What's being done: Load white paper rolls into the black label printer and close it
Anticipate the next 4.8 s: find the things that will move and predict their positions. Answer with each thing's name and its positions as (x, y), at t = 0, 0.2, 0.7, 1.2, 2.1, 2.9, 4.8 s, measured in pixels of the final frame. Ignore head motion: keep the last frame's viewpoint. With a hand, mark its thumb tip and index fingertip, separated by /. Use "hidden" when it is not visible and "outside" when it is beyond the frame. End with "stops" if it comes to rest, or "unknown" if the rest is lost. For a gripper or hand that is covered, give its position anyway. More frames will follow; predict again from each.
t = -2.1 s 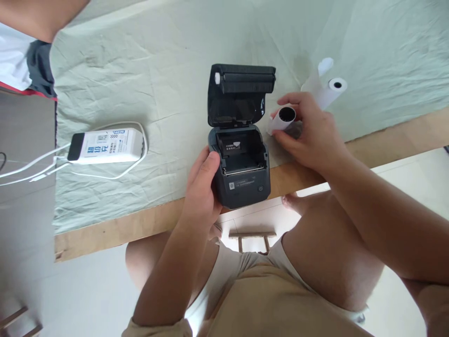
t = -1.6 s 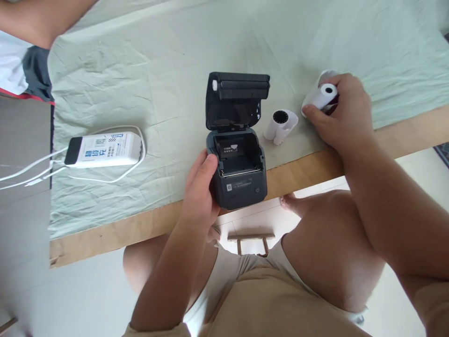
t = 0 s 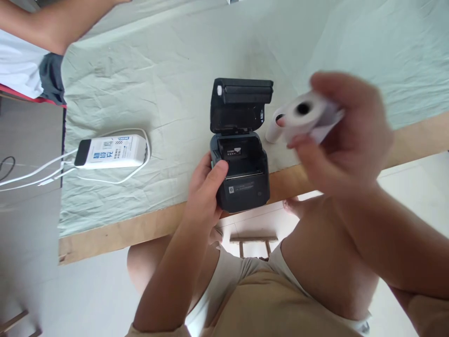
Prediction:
white paper roll with narrow core: (303, 116) (256, 151) (267, 146) (253, 164) (298, 152) (289, 159) (250, 176)
left hand: (223, 154)/(231, 153) (229, 155)/(233, 152) (229, 156)/(233, 149) (229, 156)/(231, 152) (228, 158)/(232, 152) (227, 156)/(233, 155) (257, 185)/(224, 137)
right hand: (290, 139)/(307, 77) (254, 157)/(242, 152) (262, 142)/(268, 144) (250, 173)/(255, 167) (303, 146)/(285, 144) (290, 164)/(280, 157) (281, 148)/(286, 99)

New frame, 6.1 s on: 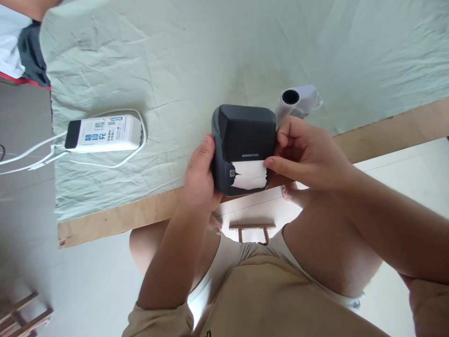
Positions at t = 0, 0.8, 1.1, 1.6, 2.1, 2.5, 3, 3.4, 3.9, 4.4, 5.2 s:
black label printer: (243, 150) (250, 129) (245, 132) (245, 129) (244, 130) (244, 130) (245, 130) (243, 128) (247, 129) (243, 149) (245, 153)
thin white paper roll with wide black core: (288, 104) (288, 104) (288, 104) (288, 104) (286, 103) (323, 85) (250, 126) (244, 144) (250, 154) (250, 176) (253, 178)
white paper roll with narrow core: (249, 174) (253, 154) (298, 109) (344, 79) stops
left hand: (209, 130)/(227, 137) (236, 134)/(245, 143) (224, 132)/(237, 137) (226, 130)/(235, 137) (225, 124)/(235, 134) (226, 127)/(236, 136) (230, 125)/(235, 132) (226, 131)/(234, 137) (256, 164)/(227, 131) (243, 141)/(234, 136) (245, 141)/(238, 136)
right hand: (258, 165)/(288, 149) (258, 144)/(255, 138) (307, 107)/(303, 80) (319, 95)/(336, 74) (276, 120)/(278, 93) (297, 118)/(322, 69) (260, 132)/(244, 126) (260, 149)/(253, 164) (285, 131)/(301, 57) (255, 152)/(248, 110) (255, 155)/(247, 112)

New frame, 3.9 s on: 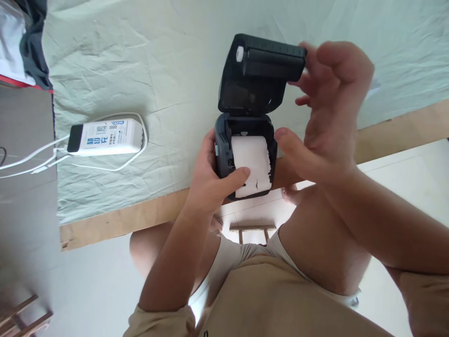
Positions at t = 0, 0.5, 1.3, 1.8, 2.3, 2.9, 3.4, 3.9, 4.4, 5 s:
black label printer: (247, 133) (243, 152) (245, 156) (246, 155) (246, 155) (245, 153) (249, 155) (242, 151) (242, 134) (241, 137)
thin white paper roll with wide black core: (250, 157) (251, 180) (254, 180) (254, 180) (252, 181) (250, 177) (253, 180) (245, 177) (246, 146) (285, 122)
left hand: (256, 167)/(228, 134) (243, 146)/(235, 140) (245, 145)/(238, 140) (242, 142)/(240, 142) (245, 145)/(239, 139) (235, 151)/(232, 137) (208, 128)/(232, 138) (213, 131)/(227, 144) (227, 136)/(231, 133) (227, 135)/(232, 134)
right hand: (284, 136)/(300, 65) (255, 156)/(248, 114) (255, 158)/(247, 115) (258, 156)/(249, 115) (257, 157)/(247, 117) (256, 157)/(243, 119) (258, 154)/(250, 113) (253, 172)/(246, 117) (261, 115)/(268, 121) unknown

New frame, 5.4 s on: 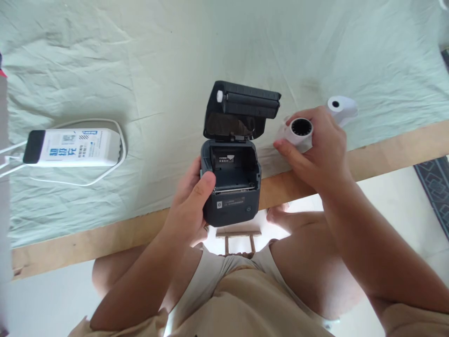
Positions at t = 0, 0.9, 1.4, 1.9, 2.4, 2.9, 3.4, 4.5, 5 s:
black label printer: (232, 163) (232, 164) (230, 162) (232, 160) (233, 180) (231, 179) (230, 177) (230, 164) (232, 163)
thin white paper roll with wide black core: (297, 135) (283, 137) stops
white paper roll with narrow core: (339, 110) (324, 131) (238, 175) (235, 183) (240, 208) (240, 206) (237, 205) (376, 87) (322, 111)
left hand: (214, 166)/(218, 163) (214, 166)/(218, 163) (212, 167)/(219, 158) (237, 193)/(212, 146) (232, 192)/(214, 150) (223, 176)/(224, 162) (201, 153)/(214, 166) (202, 162)/(214, 166) (205, 158)/(217, 163)
right hand: (272, 139)/(282, 131) (288, 151)/(278, 134) (253, 167)/(250, 185) (264, 179)/(272, 173) (253, 179)/(278, 184) (248, 178)/(273, 181) (251, 188)/(275, 182) (356, 82)/(359, 79) (304, 125)/(316, 101)

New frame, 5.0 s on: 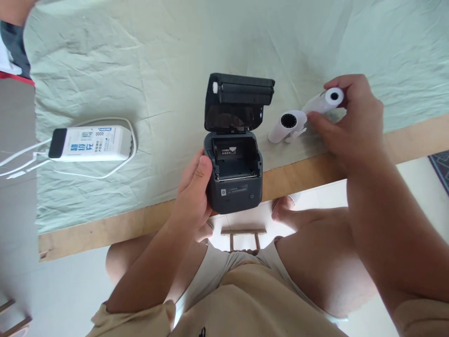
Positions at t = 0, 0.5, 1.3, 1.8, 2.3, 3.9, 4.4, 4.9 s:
black label printer: (234, 154) (234, 154) (235, 155) (235, 152) (235, 173) (246, 156) (239, 154) (241, 156)
thin white paper roll with wide black core: (284, 127) (285, 125) (236, 160) (238, 171) (241, 201) (245, 172) (310, 123) (293, 135)
left hand: (208, 148)/(220, 155) (207, 149)/(220, 155) (220, 155)/(222, 151) (241, 181)/(221, 146) (233, 180)/(222, 147) (225, 159)/(235, 159) (218, 152)/(229, 161) (219, 153)/(227, 162)
right hand: (306, 118)/(318, 93) (271, 137)/(274, 112) (253, 155)/(245, 167) (261, 164)/(266, 145) (250, 174)/(245, 133) (252, 167)/(236, 149) (302, 130)/(308, 100) (265, 143)/(281, 128)

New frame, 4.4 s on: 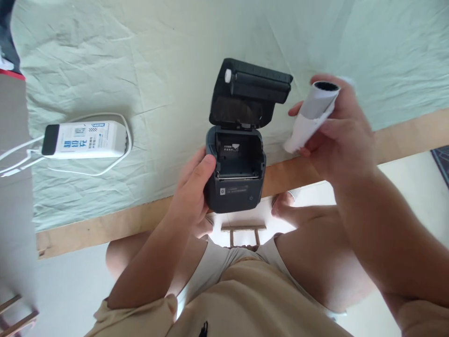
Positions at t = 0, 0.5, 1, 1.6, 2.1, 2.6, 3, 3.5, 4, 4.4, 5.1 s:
thin white paper roll with wide black core: (311, 116) (293, 129) (284, 128) stops
white paper roll with narrow core: (347, 83) (347, 83) (325, 95) (351, 86) (244, 151) (236, 154) (233, 168) (238, 171) (235, 164) (235, 169) (239, 173)
left hand: (214, 148)/(227, 157) (216, 149)/(224, 159) (213, 151)/(226, 157) (219, 149)/(226, 156) (225, 156)/(225, 147) (225, 157)/(226, 146) (239, 172)/(223, 141) (246, 179)/(212, 131) (219, 154)/(214, 134) (233, 168)/(212, 131) (243, 183)/(212, 130)
right hand: (303, 124)/(309, 91) (265, 139)/(281, 122) (307, 109)/(324, 75) (351, 73)/(343, 69) (251, 154)/(246, 157) (254, 148)/(252, 162) (243, 194)/(251, 201) (245, 170)/(250, 123) (241, 179)/(244, 177) (243, 202)/(246, 196) (280, 138)/(288, 82)

